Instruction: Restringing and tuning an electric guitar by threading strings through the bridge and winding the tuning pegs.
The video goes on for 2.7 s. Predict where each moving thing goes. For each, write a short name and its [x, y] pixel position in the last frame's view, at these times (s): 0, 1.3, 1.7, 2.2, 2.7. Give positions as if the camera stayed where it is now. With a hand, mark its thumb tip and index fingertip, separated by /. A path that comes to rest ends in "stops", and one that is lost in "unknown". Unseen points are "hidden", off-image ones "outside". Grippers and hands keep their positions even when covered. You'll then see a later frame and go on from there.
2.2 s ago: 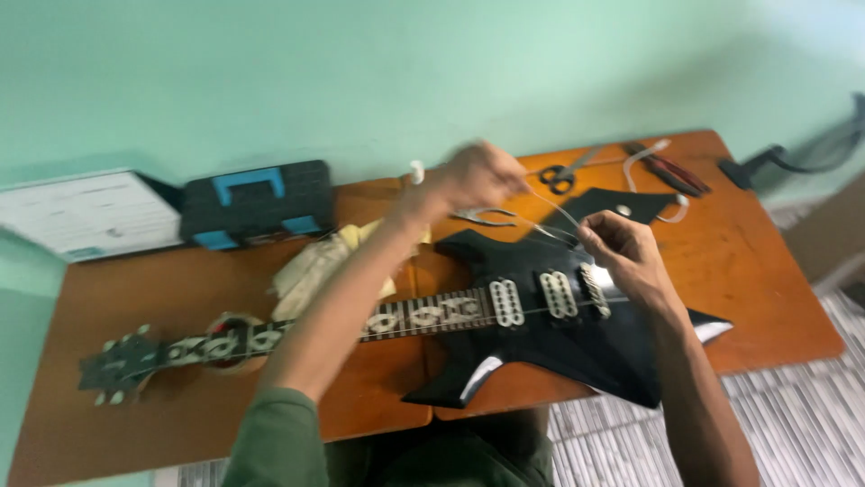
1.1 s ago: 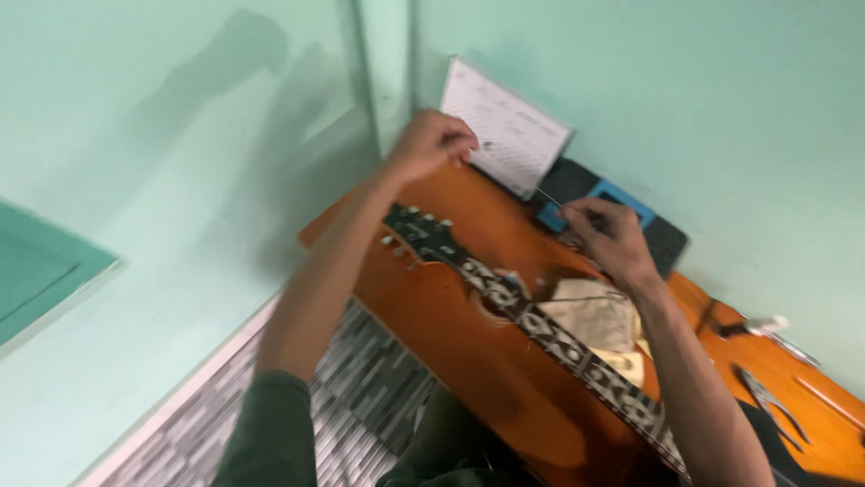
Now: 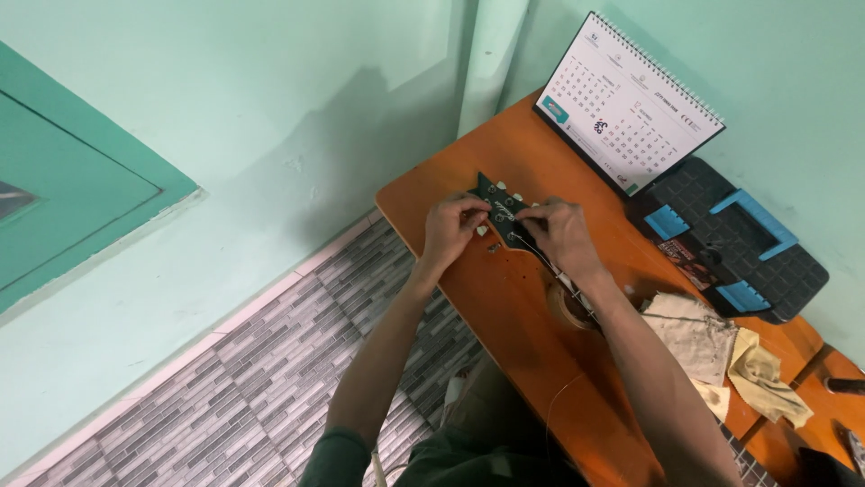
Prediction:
thin metal guitar string: [506, 219] [503, 221] [560, 263] [610, 340] [622, 374]
right hand: [525, 221]/[516, 216] [511, 224]/[505, 217] [604, 290]/[609, 287] [694, 434]/[699, 429] [649, 480]/[643, 473]

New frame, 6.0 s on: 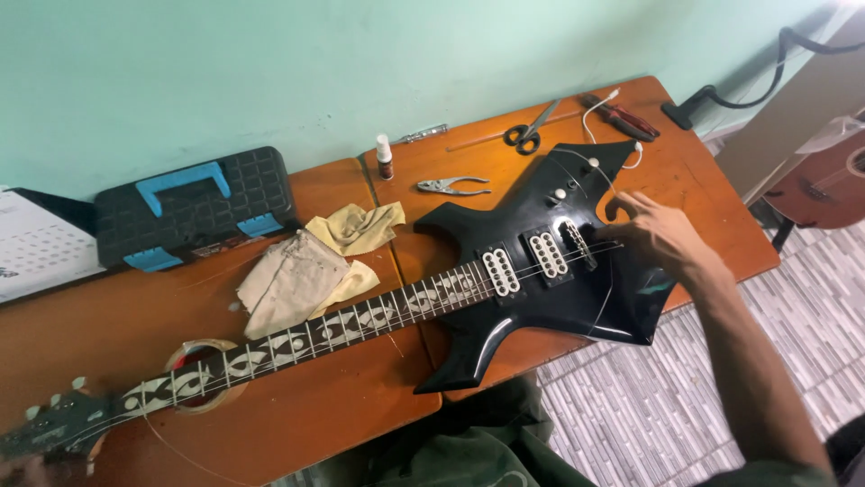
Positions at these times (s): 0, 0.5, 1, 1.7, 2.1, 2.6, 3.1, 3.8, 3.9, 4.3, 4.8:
thin metal guitar string: [365, 335] [362, 336] [314, 342] [260, 359] [284, 345] [295, 348] [264, 317] [225, 369] [247, 355] [173, 384] [85, 441]
right hand: [625, 234]/[592, 236] [583, 236]/[588, 231] [346, 49]/[376, 75] [183, 303]/[166, 270] [178, 364]/[162, 355] [336, 299]/[302, 321] [312, 269]/[318, 266] [229, 347]/[231, 338] [187, 340]/[192, 293] [66, 376]/outside [95, 428]/[98, 424]

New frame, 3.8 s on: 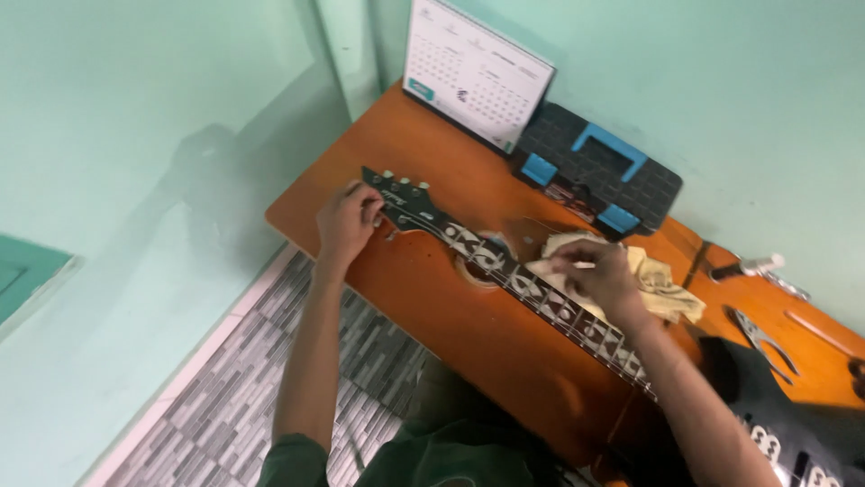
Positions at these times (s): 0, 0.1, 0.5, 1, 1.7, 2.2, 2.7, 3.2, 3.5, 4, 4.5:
thin metal guitar string: [514, 271] [509, 273] [461, 240] [404, 217] stops
black electric guitar: [622, 354] [622, 354] [622, 354] [622, 354] [564, 313] [577, 325] stops
left hand: [383, 199]/[378, 201] [383, 199]/[378, 201] [380, 201]/[375, 203] [376, 197]/[370, 201] [373, 225]/[366, 218] [359, 234]/[366, 224] [372, 218]/[375, 231] [368, 217]/[374, 235] [380, 224]/[373, 243] [370, 216]/[368, 230] [371, 220]/[375, 231]
right hand: [548, 267]/[551, 262] [548, 238]/[566, 213] [473, 185]/[475, 153] [414, 217]/[415, 216] [417, 217]/[425, 218] [419, 217]/[420, 213] stops

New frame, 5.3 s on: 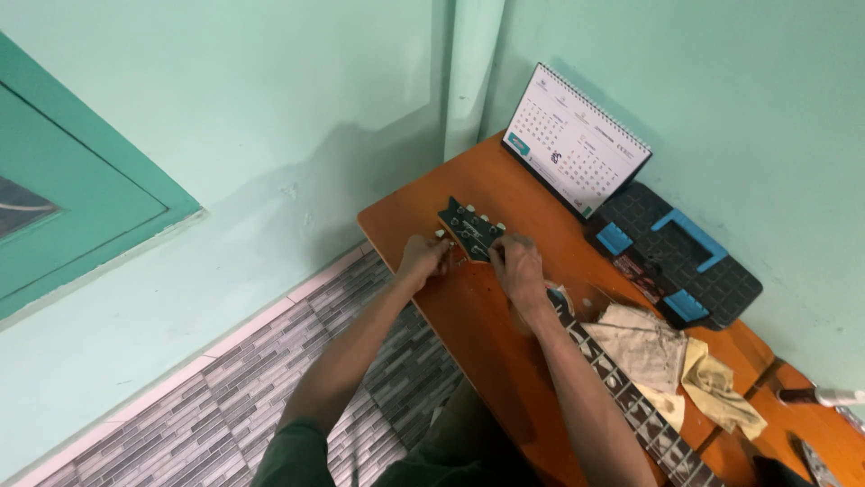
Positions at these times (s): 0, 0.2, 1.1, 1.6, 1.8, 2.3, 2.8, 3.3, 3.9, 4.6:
left hand: [448, 244]/[450, 261] [455, 248]/[444, 261] [435, 262]/[441, 256] [450, 246]/[452, 259] [455, 253]/[450, 246] [447, 245]/[448, 259] [451, 249]/[449, 267] [448, 255]/[449, 254] [450, 249]/[444, 256] [451, 248]/[450, 258]

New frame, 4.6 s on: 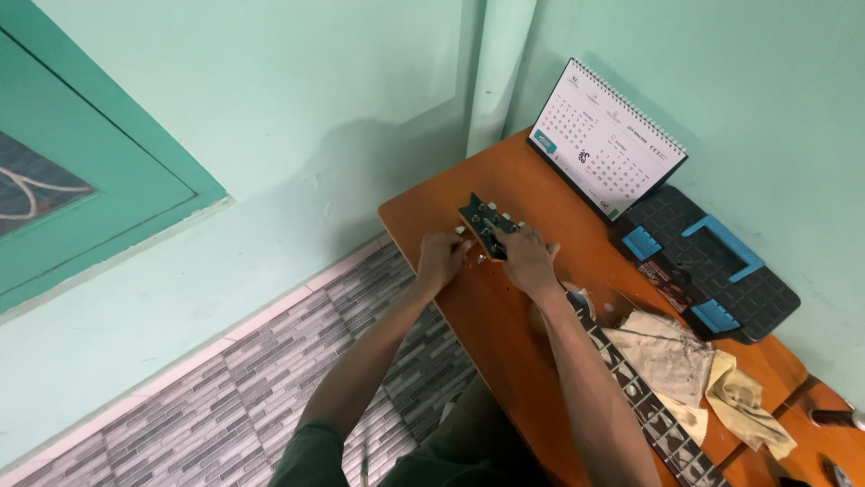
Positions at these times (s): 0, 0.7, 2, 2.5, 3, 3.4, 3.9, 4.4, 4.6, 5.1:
black electric guitar: [645, 403] [642, 405] [578, 330] [666, 426] [576, 331] [583, 343] [641, 408] [644, 409] [640, 410] [636, 406]
left hand: [469, 243]/[467, 253] [467, 242]/[465, 256] [453, 256]/[464, 243] [469, 245]/[464, 252] [472, 253]/[469, 249] [465, 251]/[465, 250] [461, 249]/[463, 248] [466, 242]/[461, 261] [456, 252]/[461, 247] [462, 241]/[457, 258]
right hand: [514, 258]/[497, 243] [512, 262]/[496, 239] [504, 248]/[495, 238] [507, 251]/[494, 237] [505, 251]/[493, 238] [515, 263]/[503, 240] [489, 267]/[490, 232] [495, 266]/[489, 231] [499, 273]/[511, 229] [506, 267]/[507, 236]

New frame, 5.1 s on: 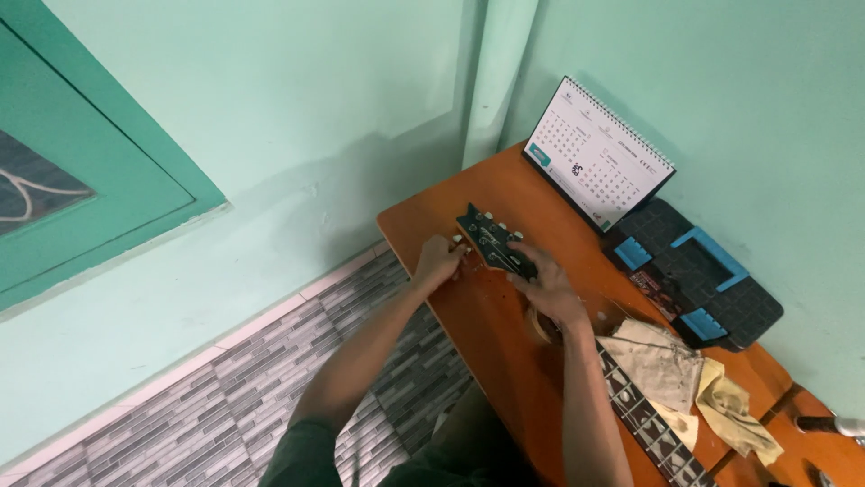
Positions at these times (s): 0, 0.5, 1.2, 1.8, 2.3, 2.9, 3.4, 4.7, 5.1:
thin metal guitar string: [504, 254] [498, 252] [528, 276] [534, 286] [509, 263] [513, 267] [522, 276] [532, 285] [530, 284]
black electric guitar: [635, 410] [636, 408] [665, 441] [682, 461] [658, 433] [651, 429] [655, 432] [670, 447] [671, 451]
left hand: [464, 248]/[458, 265] [467, 247]/[464, 260] [469, 254]/[465, 252] [470, 249]/[460, 267] [470, 252]/[464, 255] [463, 249]/[459, 265] [469, 257]/[455, 269] [482, 261]/[479, 277] [482, 263]/[486, 279]
right hand: [508, 273]/[509, 242] [503, 272]/[490, 245] [535, 284]/[527, 255] [532, 291]/[535, 264] [497, 285]/[510, 242] [511, 277]/[517, 248] [535, 280]/[525, 260] [534, 298]/[523, 271] [521, 305]/[521, 263]

